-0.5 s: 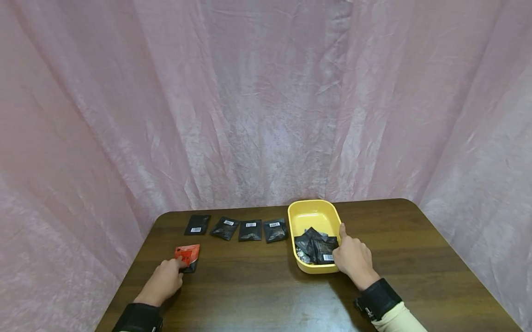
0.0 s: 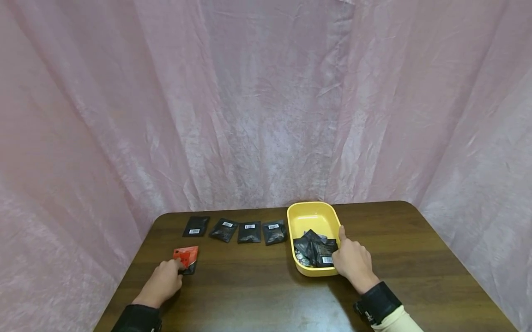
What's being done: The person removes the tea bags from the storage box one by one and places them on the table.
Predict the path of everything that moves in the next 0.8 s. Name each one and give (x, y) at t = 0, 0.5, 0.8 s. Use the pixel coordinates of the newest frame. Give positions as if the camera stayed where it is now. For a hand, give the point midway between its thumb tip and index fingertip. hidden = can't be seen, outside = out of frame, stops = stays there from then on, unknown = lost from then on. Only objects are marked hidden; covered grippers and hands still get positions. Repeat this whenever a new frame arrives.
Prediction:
left hand: (182, 275) (183, 274) (198, 263)

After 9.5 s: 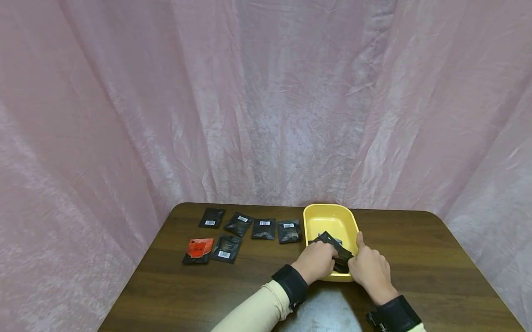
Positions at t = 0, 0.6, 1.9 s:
black tea bag with barcode: (343, 261) (342, 259) (297, 252)
left hand: (329, 261) (332, 257) (287, 253)

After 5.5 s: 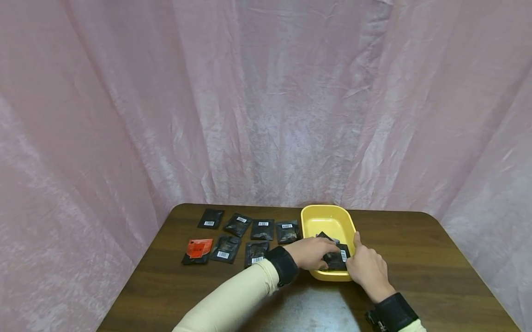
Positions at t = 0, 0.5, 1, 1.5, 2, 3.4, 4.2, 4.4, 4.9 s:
black tea bag with barcode: (339, 257) (341, 255) (339, 255) (338, 256) (338, 254) (286, 247) (289, 261) stops
left hand: (331, 259) (331, 261) (333, 257) (332, 257) (333, 254) (279, 247) (286, 265) stops

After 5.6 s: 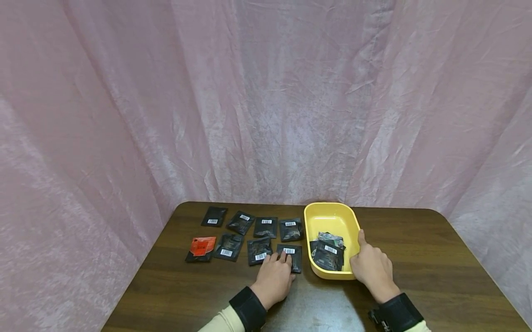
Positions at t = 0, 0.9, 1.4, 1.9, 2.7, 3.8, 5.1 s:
black tea bag with barcode: (327, 255) (327, 255) (327, 255) (338, 260) (338, 254) (338, 254) (222, 267)
left hand: (291, 266) (328, 249) (337, 259) (333, 260) (332, 253) (333, 251) (215, 267)

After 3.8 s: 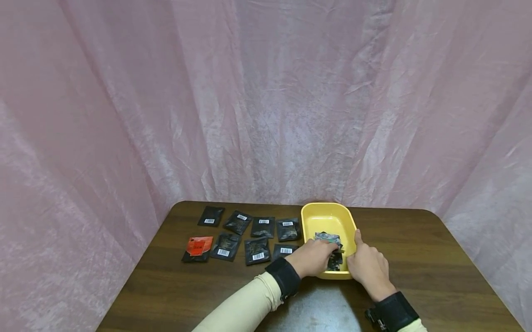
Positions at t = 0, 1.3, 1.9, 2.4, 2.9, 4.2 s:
black tea bag with barcode: (336, 254) (219, 267) (199, 278) (192, 273) (195, 270) (190, 269)
left hand: (330, 251) (213, 267) (190, 281) (194, 278) (197, 274) unknown

